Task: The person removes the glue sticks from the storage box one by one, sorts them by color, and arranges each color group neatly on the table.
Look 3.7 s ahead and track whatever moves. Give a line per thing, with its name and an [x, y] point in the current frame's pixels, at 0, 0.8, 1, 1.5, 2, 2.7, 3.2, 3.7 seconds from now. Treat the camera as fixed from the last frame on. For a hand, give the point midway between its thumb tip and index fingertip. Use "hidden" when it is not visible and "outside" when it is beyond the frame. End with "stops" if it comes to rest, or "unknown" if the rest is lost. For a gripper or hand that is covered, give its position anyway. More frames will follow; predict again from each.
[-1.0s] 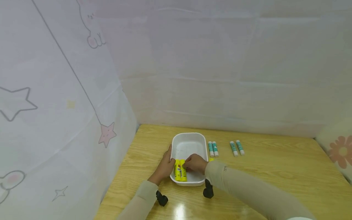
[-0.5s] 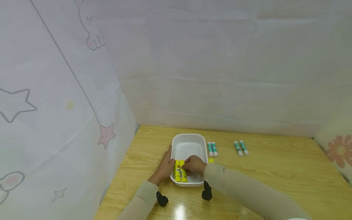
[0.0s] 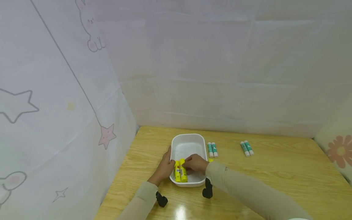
yellow glue stick: [183, 170] [200, 142] [210, 142] [219, 162] [217, 169] [217, 170] [219, 170] hidden
right hand: [179, 164] [197, 139] [207, 139] [217, 157] [213, 163] [213, 164] [208, 148] [176, 163]

